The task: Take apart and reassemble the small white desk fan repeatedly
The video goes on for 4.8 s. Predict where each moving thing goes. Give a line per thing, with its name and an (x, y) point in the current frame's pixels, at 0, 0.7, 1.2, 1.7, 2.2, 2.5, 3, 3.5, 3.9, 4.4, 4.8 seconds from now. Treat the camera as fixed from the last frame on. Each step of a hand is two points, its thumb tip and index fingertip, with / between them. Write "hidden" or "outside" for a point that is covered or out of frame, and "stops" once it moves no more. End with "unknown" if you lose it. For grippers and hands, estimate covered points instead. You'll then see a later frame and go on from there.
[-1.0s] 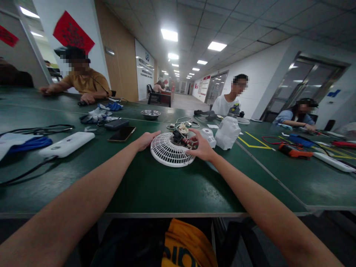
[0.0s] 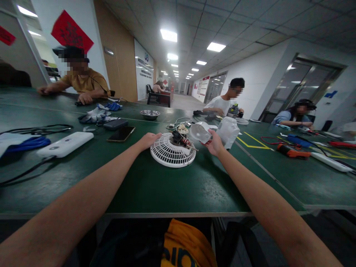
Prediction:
white round fan grille with motor: (173, 149) (173, 151) (174, 152) (172, 156) (172, 156) (171, 157) (175, 155) stops
small white vented motor cover: (201, 133) (180, 134) (182, 134) (181, 137) stops
left hand: (165, 134)/(159, 141) (164, 134)/(159, 141) (173, 140)/(175, 133) (175, 145)/(172, 141) (175, 145)/(172, 140) (173, 148)/(174, 138) (177, 151)/(176, 121) (179, 151)/(179, 125) (176, 156)/(180, 125) (177, 156)/(179, 126) (178, 150)/(178, 124)
right hand: (209, 130)/(207, 129) (185, 146)/(189, 126) (187, 144)/(190, 124) (185, 147)/(189, 125) (184, 148)/(189, 125) (183, 149)/(189, 124) (188, 148)/(187, 126) (190, 149)/(186, 127) (190, 150)/(186, 129) (189, 150)/(185, 129) (183, 149)/(187, 126)

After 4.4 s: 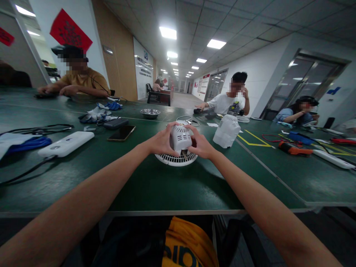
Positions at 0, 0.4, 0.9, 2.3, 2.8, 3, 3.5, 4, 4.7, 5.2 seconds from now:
white round fan grille with motor: (176, 154) (175, 154) (176, 150) (176, 150) (177, 150) (176, 149) (176, 150) (176, 150) (176, 150) (176, 132)
small white vented motor cover: (181, 139) (182, 136) (184, 136) (184, 134) (185, 134) (185, 134) (185, 134) (185, 134) (185, 134) (193, 134)
left hand: (178, 154)/(180, 125) (178, 148)/(178, 122) (170, 132)/(169, 128) (167, 132)/(166, 133) (167, 134)/(165, 133) (166, 133)/(165, 133) (166, 134)/(165, 133) (166, 133)/(166, 133) (166, 132)/(166, 133) (163, 125)/(164, 129)
right hand: (189, 148)/(185, 127) (184, 147)/(187, 124) (189, 143)/(189, 124) (186, 142)/(190, 121) (187, 147)/(193, 124) stops

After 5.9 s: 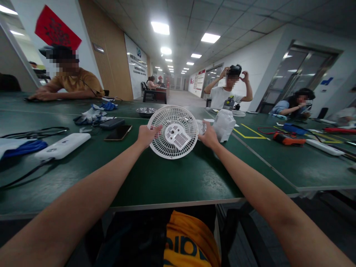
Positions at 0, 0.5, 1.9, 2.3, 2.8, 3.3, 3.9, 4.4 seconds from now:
large white plastic fan base: (224, 125) (223, 125) (222, 125) (222, 125) (209, 115) (212, 117) (220, 123) (220, 123)
right hand: (196, 134)/(202, 123) (221, 125)/(231, 115) (217, 131)/(233, 123) (217, 132)/(231, 125) (204, 121)/(219, 114) (209, 123)/(222, 117) (219, 125)/(231, 118) (220, 121)/(232, 115)

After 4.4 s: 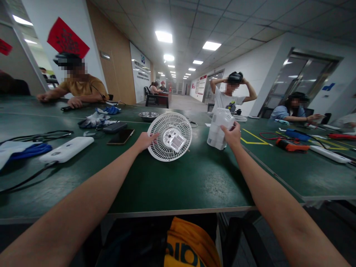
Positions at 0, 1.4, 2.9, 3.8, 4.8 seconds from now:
right hand: (222, 127)/(233, 121) (219, 130)/(231, 123) (226, 125)/(236, 119) (210, 125)/(205, 128) (201, 136)/(206, 126)

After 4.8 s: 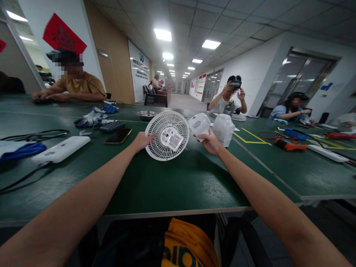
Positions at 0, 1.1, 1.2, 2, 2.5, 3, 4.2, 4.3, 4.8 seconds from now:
white round fan grille with motor: (167, 136) (168, 136) (168, 136) (168, 136) (167, 138) (168, 150) stops
small white vented motor cover: (199, 125) (195, 135) (195, 135) (195, 133) stops
left hand: (157, 134)/(156, 138) (158, 134)/(156, 137) (158, 134)/(156, 137) (157, 132)/(157, 137) (147, 125)/(154, 134) (159, 135)/(157, 141) stops
right hand: (200, 135)/(204, 125) (194, 140)/(199, 128) (194, 136)/(198, 128) (182, 135)/(176, 143) (182, 139)/(187, 133) (182, 147)/(185, 136) (201, 131)/(196, 135) stops

